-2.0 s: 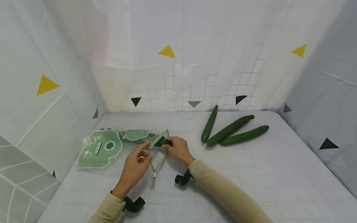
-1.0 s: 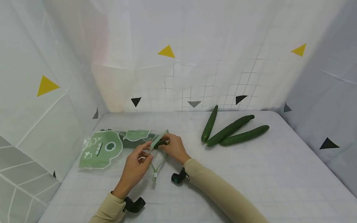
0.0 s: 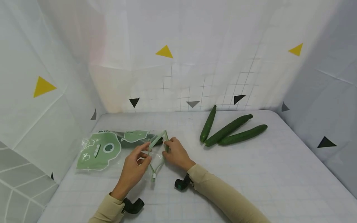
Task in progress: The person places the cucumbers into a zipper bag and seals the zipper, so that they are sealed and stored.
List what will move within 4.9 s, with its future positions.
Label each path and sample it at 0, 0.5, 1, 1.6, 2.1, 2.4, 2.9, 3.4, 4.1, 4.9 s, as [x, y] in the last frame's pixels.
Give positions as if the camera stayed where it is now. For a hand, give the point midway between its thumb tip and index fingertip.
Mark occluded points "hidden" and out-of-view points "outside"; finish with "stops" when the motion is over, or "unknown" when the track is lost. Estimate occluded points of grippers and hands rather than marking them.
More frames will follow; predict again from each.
green cucumber: [244, 136] [244, 136] [244, 136] [244, 136] [243, 136] [244, 137] [246, 139] [247, 141] [241, 139] [227, 136]
right hand: [167, 147] [193, 136] [233, 128] [258, 128] [262, 131] [265, 132] [271, 138] [270, 140] [266, 138] [251, 137]

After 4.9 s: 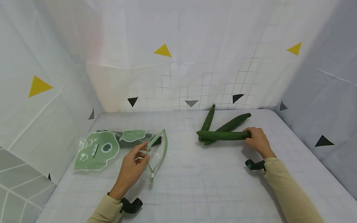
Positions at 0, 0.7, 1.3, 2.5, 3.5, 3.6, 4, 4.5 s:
green cucumber: [225, 136] [212, 137] [196, 140] [170, 145] [152, 149] [151, 149] [158, 149] [158, 150]
right hand: [250, 136] [238, 136] [223, 138] [195, 143] [179, 149] [177, 149] [179, 148] [181, 149]

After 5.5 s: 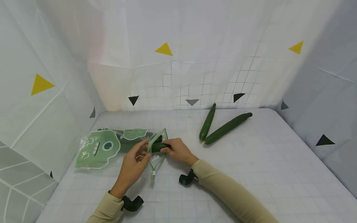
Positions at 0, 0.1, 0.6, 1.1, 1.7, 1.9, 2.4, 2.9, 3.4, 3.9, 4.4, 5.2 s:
green cucumber: [146, 147] [144, 147] [138, 145] [136, 145] stops
long green cucumber: [228, 127] [228, 127] [228, 127] [228, 127] [228, 127] [228, 127] [228, 127] [228, 128] [232, 132] [232, 133] [237, 140] [234, 144]
right hand: [164, 150] [162, 149] [157, 149] [162, 148] [168, 155] [176, 152] [204, 134] [235, 127] [241, 128] [251, 128] [257, 129] [255, 138]

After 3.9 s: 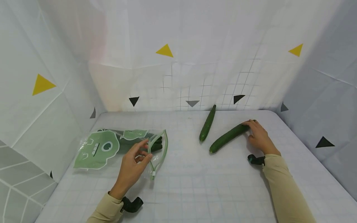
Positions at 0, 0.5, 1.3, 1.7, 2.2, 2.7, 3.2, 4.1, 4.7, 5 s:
long green cucumber: [232, 134] [237, 142] [234, 145] [237, 148] [237, 148] [233, 144] [225, 140] [212, 142] [201, 144] [195, 145]
right hand: [251, 129] [257, 131] [255, 140] [262, 149] [262, 149] [259, 146] [251, 145] [239, 146] [228, 148] [222, 149]

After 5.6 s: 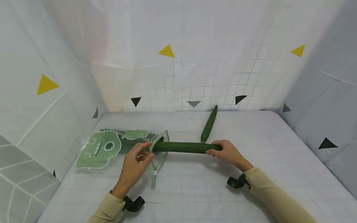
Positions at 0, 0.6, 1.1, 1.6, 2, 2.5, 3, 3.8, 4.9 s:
long green cucumber: [184, 147] [170, 148] [160, 148] [155, 148] [150, 147] [144, 146] [140, 146] [134, 146] [130, 150]
right hand: [210, 151] [196, 151] [186, 154] [180, 153] [175, 153] [167, 151] [163, 149] [153, 149] [157, 151]

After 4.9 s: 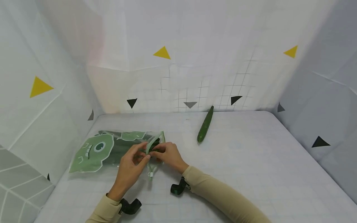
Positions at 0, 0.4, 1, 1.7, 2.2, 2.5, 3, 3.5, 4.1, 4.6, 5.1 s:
tapered green cucumber: [206, 125] [206, 125] [206, 125] [205, 126] [208, 125] [209, 124] [210, 125] [208, 120] [204, 124] [200, 133] [193, 141]
right hand: [154, 153] [161, 152] [200, 126] [210, 124] [212, 125] [217, 125] [221, 124] [222, 121] [220, 125] [217, 134] [210, 141]

